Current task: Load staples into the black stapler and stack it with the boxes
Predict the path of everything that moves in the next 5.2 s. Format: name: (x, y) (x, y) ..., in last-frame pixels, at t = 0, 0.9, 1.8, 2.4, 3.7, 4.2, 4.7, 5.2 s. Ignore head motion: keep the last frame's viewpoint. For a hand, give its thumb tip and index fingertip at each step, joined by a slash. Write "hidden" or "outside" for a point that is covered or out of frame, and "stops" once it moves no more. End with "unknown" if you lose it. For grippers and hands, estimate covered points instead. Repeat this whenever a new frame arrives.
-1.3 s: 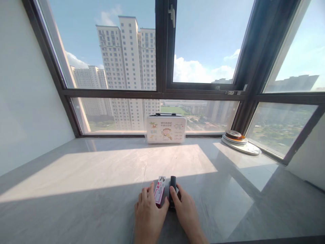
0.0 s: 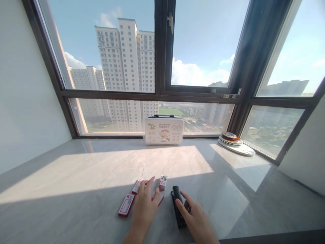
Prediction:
black stapler: (178, 206) (173, 194) (175, 195) (175, 192) (180, 188) (176, 191) stops
red and white sliding staple box: (160, 200) (160, 200) (164, 214) (158, 211) (155, 211) (151, 211) (162, 212) (165, 211)
silver strip of staples: hidden hidden hidden hidden (154, 199) (153, 212) hidden hidden
left hand: (158, 189)/(156, 181) (162, 218)/(161, 201) (157, 222)/(157, 214) (158, 221)/(159, 205) (156, 222)/(155, 203) (153, 217)/(151, 207) (151, 204)/(152, 213) (152, 206)/(152, 220)
right hand: (179, 199)/(180, 191) (187, 178)/(183, 177) (176, 204)/(179, 214) (166, 196)/(167, 203) (155, 195)/(155, 197) (160, 207)/(159, 208) (168, 207)/(173, 219) (169, 209)/(177, 223)

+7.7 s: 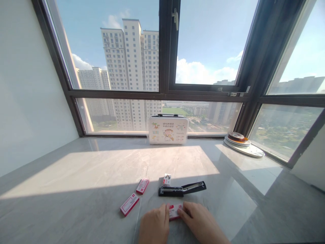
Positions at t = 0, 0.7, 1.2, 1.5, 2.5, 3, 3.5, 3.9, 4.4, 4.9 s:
black stapler: (182, 190) (175, 187) (168, 187) (182, 193) (188, 196) (162, 194) (131, 196) stops
pink staple box with white label: (143, 185) (143, 185) (143, 185) (143, 185) (152, 178) (147, 181) (122, 182) (122, 182) (121, 185) (121, 185)
red and white sliding staple box: (175, 211) (176, 209) (176, 209) (177, 211) (162, 191) hidden hidden hidden hidden (123, 204)
small white printed box: (167, 180) (167, 180) (167, 180) (167, 180) (166, 178) (155, 182) (129, 183) (128, 183) (128, 186) (128, 186)
left hand: (167, 205)/(166, 215) (165, 197)/(166, 191) (169, 201)/(174, 198) (179, 217)/(181, 212) (164, 191)/(163, 173) (156, 194)/(158, 183) (125, 193)/(131, 184) (126, 194)/(131, 184) (132, 199)/(136, 187) (165, 198)/(165, 184)
right hand: (180, 209)/(187, 220) (184, 177)/(184, 178) (167, 191)/(171, 185) (180, 192)/(182, 188) (184, 184)/(184, 192) (163, 186)/(158, 187) (133, 189)/(130, 186) (134, 187)/(135, 191) (160, 192)/(158, 193) (175, 199)/(174, 184)

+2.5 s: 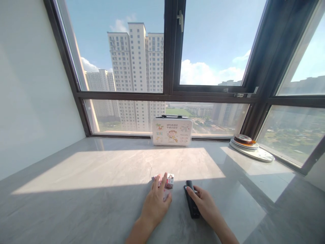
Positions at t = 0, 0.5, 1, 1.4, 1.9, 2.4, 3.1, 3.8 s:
black stapler: (192, 199) (166, 196) (135, 197) stops
pink staple box with white label: (156, 180) (151, 183) (126, 182) (126, 183) (125, 186) stops
red and white sliding staple box: (166, 194) hidden hidden hidden hidden (127, 205) stops
small white printed box: (170, 180) (159, 184) (132, 184) (132, 184) (132, 187) stops
left hand: (168, 193)/(167, 175) (159, 196)/(162, 185) (129, 194)/(135, 185) (130, 195)/(135, 184) (136, 200)/(140, 189) (169, 201)/(168, 186) (167, 201)/(168, 186) (169, 207)/(169, 190)
right hand: (188, 188)/(188, 196) (166, 188)/(162, 189) (137, 190)/(133, 187) (137, 189)/(139, 192) (164, 195)/(161, 195) (179, 203)/(177, 187) stops

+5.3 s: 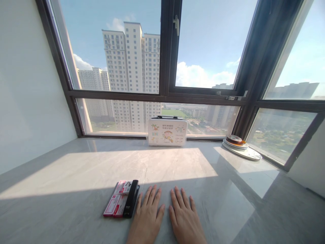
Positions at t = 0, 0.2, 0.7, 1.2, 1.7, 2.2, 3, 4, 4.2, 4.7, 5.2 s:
black stapler: (132, 199) (132, 199) (132, 199) (143, 191) (163, 195) (175, 191) (175, 191) (175, 191) (175, 191) (173, 193) (170, 195)
red and white sliding staple box: (120, 206) (120, 206) (120, 206) (120, 206) (120, 206) (120, 206) (170, 211) (171, 212) (171, 215) stops
silver strip of staples: hidden hidden hidden hidden hidden hidden hidden (174, 210) (174, 212) (166, 203) (162, 195)
right hand: (171, 208)/(171, 191) (170, 209)/(171, 193) (167, 206)/(169, 192) (143, 196)/(143, 182) (161, 192)/(161, 186) (206, 192)/(197, 189) (180, 204)/(183, 214) (183, 212)/(180, 206) (180, 220)/(178, 211) (168, 206)/(167, 205) (163, 197)/(161, 196)

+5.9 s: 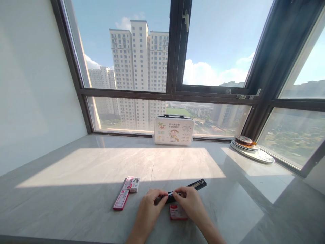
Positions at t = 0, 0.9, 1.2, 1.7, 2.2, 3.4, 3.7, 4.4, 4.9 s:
black stapler: (180, 192) (181, 191) (181, 191) (181, 190) (181, 190) (183, 193) (171, 195) (195, 196) (180, 200)
red and white sliding staple box: (177, 212) (177, 212) (177, 212) (177, 212) (177, 212) (177, 212) (177, 212) (175, 208) (176, 206)
left hand: (166, 196)/(169, 196) (169, 194)/(170, 195) (169, 194)/(170, 194) (170, 197)/(170, 196) (169, 197)/(169, 194) (171, 203)/(172, 195) (171, 202)/(170, 199) (173, 221)/(181, 199) (170, 213)/(171, 190)
right hand: (175, 192)/(175, 197) (171, 187)/(172, 193) (175, 185)/(175, 192) (174, 190)/(176, 197) (172, 188)/(173, 195) (194, 184)/(193, 186) (176, 198)/(178, 193) (194, 192)/(194, 196) (185, 197)/(182, 196)

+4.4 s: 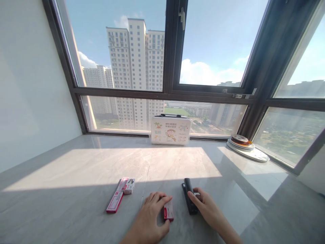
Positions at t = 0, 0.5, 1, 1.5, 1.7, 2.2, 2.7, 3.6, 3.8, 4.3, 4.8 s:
black stapler: (190, 196) (175, 201) (174, 201) (174, 201) (175, 201) (174, 202) (175, 201) (174, 199) (184, 196) (218, 189) (216, 190)
pink staple box with white label: (122, 185) (122, 185) (122, 185) (122, 185) (122, 185) (129, 214) (167, 205) (165, 204) (176, 199) (210, 190) (210, 190)
pink staple box with white label: (115, 201) (115, 201) (127, 211) (168, 207) (168, 210) (168, 210) (168, 210) (166, 216) (177, 211) (211, 200) (211, 201)
red and white sliding staple box: (169, 209) (168, 208) (168, 217) (168, 217) (168, 217) (168, 217) (167, 218) (166, 220) (177, 214) (211, 203) (211, 204)
small white printed box: (129, 186) (129, 186) (129, 186) (129, 186) (129, 186) (129, 186) (129, 186) (165, 187) (174, 184) (204, 179) (204, 179)
left hand: (167, 223)/(176, 200) (163, 214)/(165, 191) (124, 220)/(126, 211) (170, 223)/(169, 194) (139, 188)/(143, 177) (128, 221)/(129, 203) (168, 216)/(166, 188) (165, 185)/(160, 200) (174, 183)/(170, 197) (206, 185)/(204, 182) (169, 187)/(170, 183)
right hand: (189, 192)/(189, 196) (179, 198)/(177, 196) (178, 203)/(177, 200) (177, 205)/(176, 200) (177, 205)/(177, 199) (177, 204)/(176, 199) (178, 203)/(177, 197) (170, 222)/(170, 204) (181, 216)/(180, 202) (216, 205)/(212, 197) (213, 219)/(216, 223)

